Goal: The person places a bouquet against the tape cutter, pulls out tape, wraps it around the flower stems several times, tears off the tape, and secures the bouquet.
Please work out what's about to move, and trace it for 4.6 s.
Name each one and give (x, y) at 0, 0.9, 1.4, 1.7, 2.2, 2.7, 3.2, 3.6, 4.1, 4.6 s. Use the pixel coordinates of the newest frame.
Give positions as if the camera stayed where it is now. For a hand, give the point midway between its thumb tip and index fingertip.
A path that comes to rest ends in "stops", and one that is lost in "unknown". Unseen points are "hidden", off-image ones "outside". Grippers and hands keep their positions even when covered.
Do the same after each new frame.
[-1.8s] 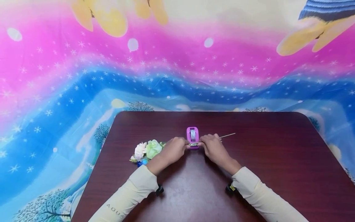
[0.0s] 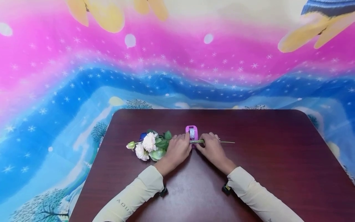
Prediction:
left hand: (192, 141) (186, 142) (190, 145) (187, 148) (188, 149) (191, 148) (192, 148) (192, 147) (190, 146) (193, 144)

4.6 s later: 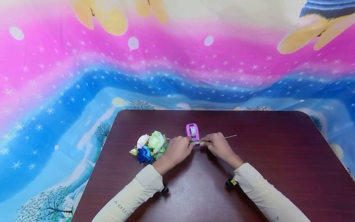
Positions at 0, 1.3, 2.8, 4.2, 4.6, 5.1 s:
bouquet of artificial roses: (158, 147) (160, 148) (160, 148) (160, 132) (160, 134) (159, 138)
left hand: (194, 144) (192, 141) stops

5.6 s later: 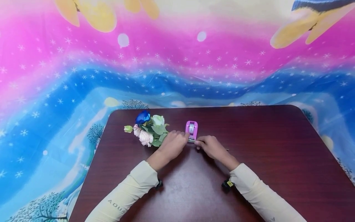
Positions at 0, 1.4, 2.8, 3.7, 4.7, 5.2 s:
bouquet of artificial roses: (155, 131) (154, 142) (155, 141) (151, 144) (152, 146) (153, 144)

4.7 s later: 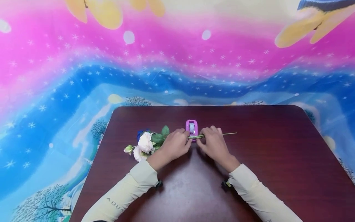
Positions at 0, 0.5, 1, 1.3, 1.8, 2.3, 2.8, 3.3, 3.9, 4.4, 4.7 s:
bouquet of artificial roses: (155, 143) (156, 140) (155, 138) (156, 140) (154, 139) (156, 131) (155, 138) (154, 141) stops

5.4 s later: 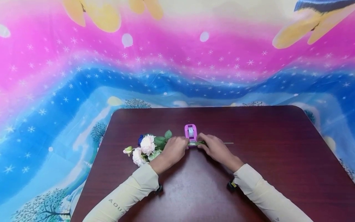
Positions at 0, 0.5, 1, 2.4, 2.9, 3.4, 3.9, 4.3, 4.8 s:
bouquet of artificial roses: (155, 147) (156, 148) (156, 149) (164, 122) (179, 110) (168, 121) (163, 127) (163, 131) hidden
left hand: (188, 146) (187, 147) (188, 147) (194, 142) (186, 130) (177, 133) (168, 137) (166, 141) unknown
right hand: (199, 143) (198, 146) (198, 146) (197, 150) (196, 144) (179, 151) (169, 152) (166, 155) unknown

